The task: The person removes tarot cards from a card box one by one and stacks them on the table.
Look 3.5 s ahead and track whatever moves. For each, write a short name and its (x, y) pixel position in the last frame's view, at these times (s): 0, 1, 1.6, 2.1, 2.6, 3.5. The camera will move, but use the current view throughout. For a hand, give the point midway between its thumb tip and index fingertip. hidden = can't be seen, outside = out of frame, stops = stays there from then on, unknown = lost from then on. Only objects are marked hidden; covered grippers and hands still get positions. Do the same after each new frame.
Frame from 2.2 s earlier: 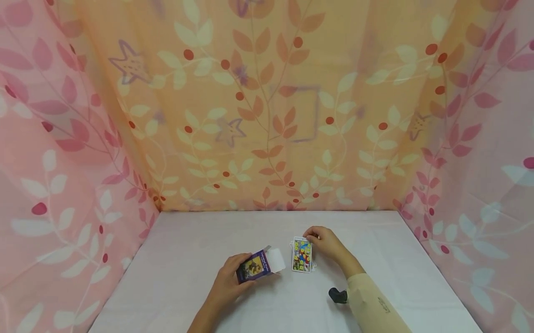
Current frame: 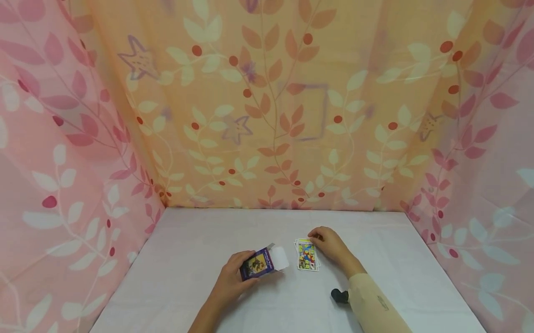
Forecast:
right hand: (309, 239) (313, 243) (321, 256) (329, 263) (331, 267) (338, 269)

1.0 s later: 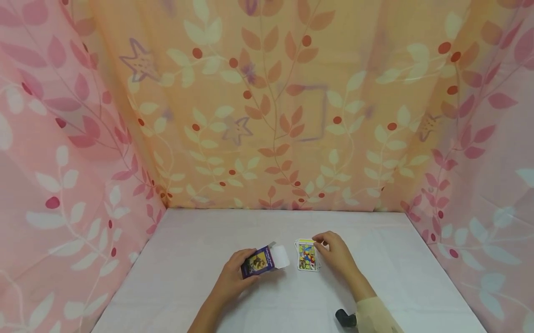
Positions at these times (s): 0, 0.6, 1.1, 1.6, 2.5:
right hand: (313, 243) (321, 256) (329, 263) (331, 267) (338, 269)

